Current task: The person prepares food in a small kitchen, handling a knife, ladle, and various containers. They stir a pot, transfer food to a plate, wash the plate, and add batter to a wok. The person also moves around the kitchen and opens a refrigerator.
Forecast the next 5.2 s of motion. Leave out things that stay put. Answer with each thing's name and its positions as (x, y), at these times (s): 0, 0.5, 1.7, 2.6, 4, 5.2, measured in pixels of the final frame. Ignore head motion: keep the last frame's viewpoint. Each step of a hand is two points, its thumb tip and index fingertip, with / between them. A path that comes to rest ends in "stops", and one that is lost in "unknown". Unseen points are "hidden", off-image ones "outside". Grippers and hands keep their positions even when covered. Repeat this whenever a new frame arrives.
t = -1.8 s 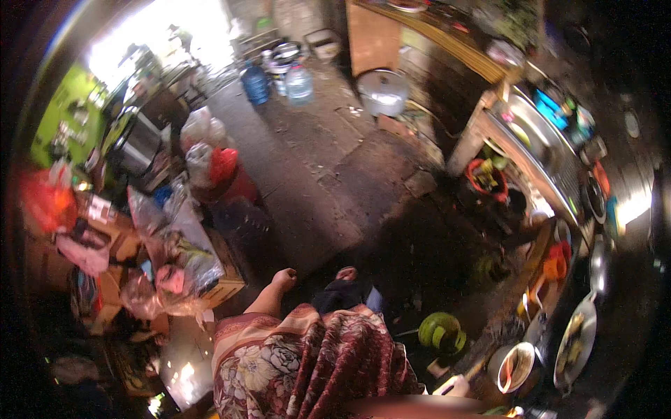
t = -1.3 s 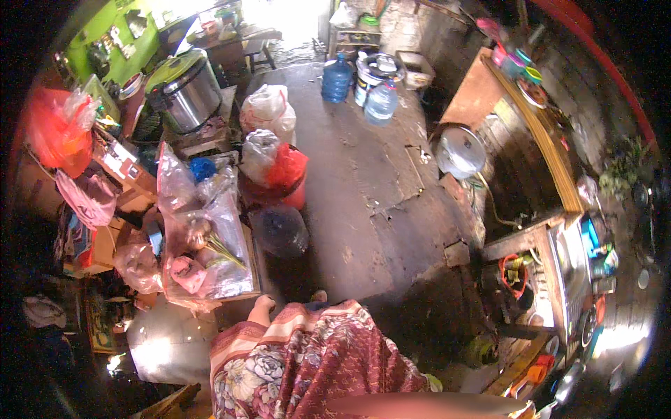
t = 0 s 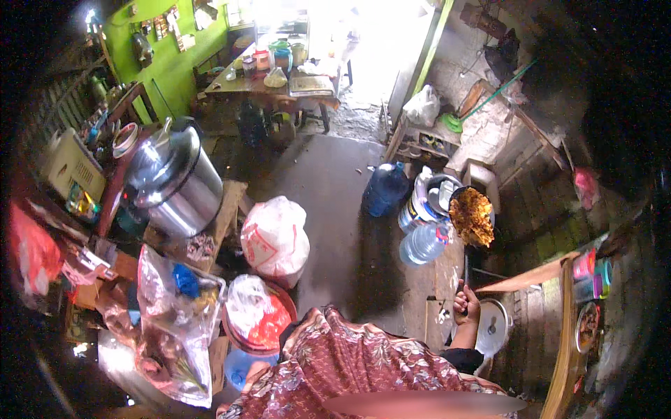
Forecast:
long-handled perforated metal skimmer: (469, 243) (422, 154) (225, 79) (186, 69) (227, 47) (295, 14)
batch of golden fried fritters: (472, 216) (417, 137) (214, 75) (182, 65) (228, 43) (300, 11)
left hand: (266, 363)/(266, 363) (264, 241)/(260, 239) (202, 148)/(205, 152) (161, 141)/(162, 145) (191, 93)/(191, 97) (234, 60)/(234, 63)
right hand: (468, 286)/(462, 282) (433, 190)/(430, 189) (249, 82)/(247, 86) (197, 72)/(196, 75) (226, 52)/(227, 53) (293, 17)/(292, 18)

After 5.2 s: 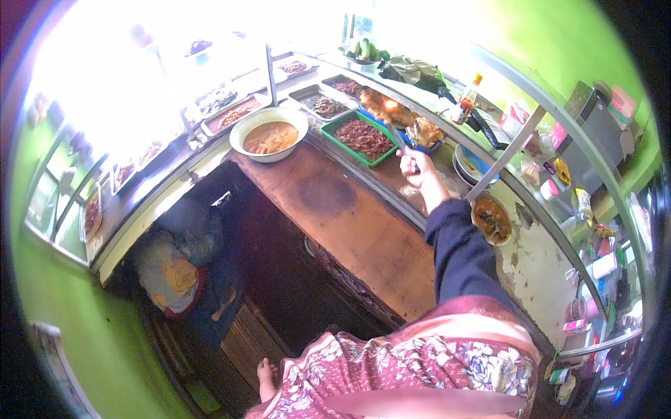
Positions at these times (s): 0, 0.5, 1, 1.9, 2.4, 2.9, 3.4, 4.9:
long-handled perforated metal skimmer: (393, 128) (362, 111) (378, 101) (350, 148) (360, 214) (341, 200) (322, 167) (186, 275)
red and white plastic packet: (516, 120) (516, 120) (516, 120) (516, 120) (516, 120) (516, 120) (516, 120) (508, 105)
left hand: (266, 359)/(269, 360) (258, 367)/(259, 369) (261, 359)/(261, 360) (267, 321)/(266, 322) (318, 248)/(305, 243) (318, 255)/(304, 237) (367, 262)/(367, 259) (274, 331)/(273, 330)
right hand: (405, 150)/(399, 155) (378, 124)/(370, 129) (385, 118)/(379, 123) (399, 206)/(386, 207) (416, 305)/(404, 292) (395, 296)/(384, 282) (382, 275)/(374, 265) (497, 97)/(504, 94)

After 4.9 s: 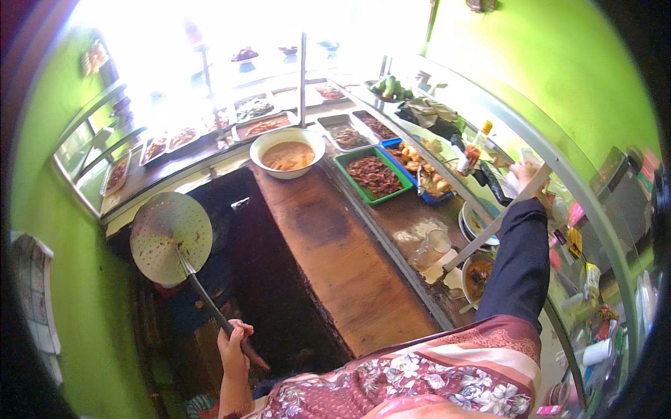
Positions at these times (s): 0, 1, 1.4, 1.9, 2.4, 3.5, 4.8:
long-handled perforated metal skimmer: (186, 264) (212, 238) (220, 195) (213, 180) (218, 167) hidden hidden
red and white plastic packet: (523, 174) (569, 236) (578, 251) hidden hidden hidden hidden
left hand: (239, 329)/(239, 328) (257, 312)/(257, 310) (246, 270)/(247, 268) (221, 251)/(221, 248) (230, 245)/(231, 243) unknown
right hand: (513, 165)/(522, 162) (584, 270)/(577, 266) (564, 326)/(581, 338) (420, 31)/(430, 25) (404, 40)/(408, 32) unknown

